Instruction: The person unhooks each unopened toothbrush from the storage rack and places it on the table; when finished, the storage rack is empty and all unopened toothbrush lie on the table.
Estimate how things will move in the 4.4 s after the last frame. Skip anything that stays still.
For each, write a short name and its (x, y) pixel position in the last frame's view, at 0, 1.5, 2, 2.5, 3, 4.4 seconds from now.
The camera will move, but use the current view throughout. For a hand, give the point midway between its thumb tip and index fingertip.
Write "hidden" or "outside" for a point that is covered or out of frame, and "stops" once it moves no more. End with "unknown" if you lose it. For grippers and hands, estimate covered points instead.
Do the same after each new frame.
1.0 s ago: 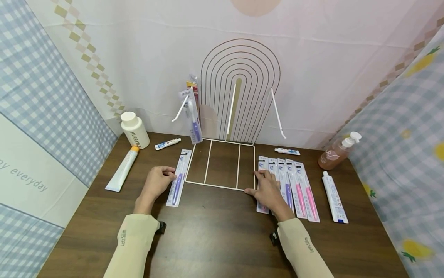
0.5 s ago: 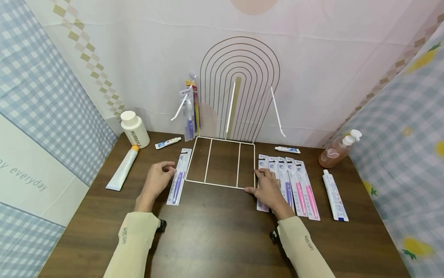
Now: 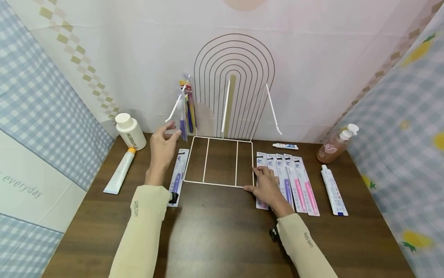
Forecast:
purple toothbrush in white pack: (183, 115) (189, 124) (182, 145) (166, 165) (168, 173) (170, 176)
left hand: (179, 128) (188, 123) (181, 140) (166, 157) (169, 164) (170, 170)

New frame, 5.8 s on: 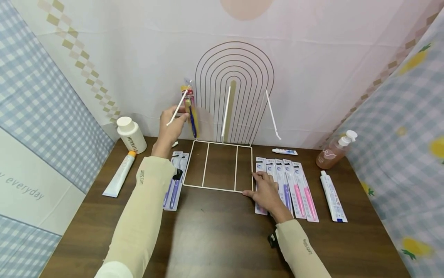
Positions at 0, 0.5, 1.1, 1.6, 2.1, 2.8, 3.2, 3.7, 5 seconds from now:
blue toothbrush in yellow pack: (191, 113) (194, 114) (194, 132) (175, 156) (163, 176) (161, 180) (161, 181) (162, 181) hidden
left hand: (189, 112) (192, 113) (192, 130) (175, 149) (163, 166) (163, 170) (164, 173) (162, 174) (191, 108)

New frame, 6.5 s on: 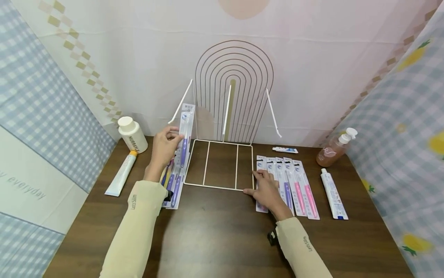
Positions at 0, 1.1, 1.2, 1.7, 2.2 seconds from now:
purple toothbrush in white pack: (185, 135) (155, 174) (154, 175) (155, 177) (155, 179)
left hand: (184, 133) (155, 165) (155, 166) (156, 170) (155, 173)

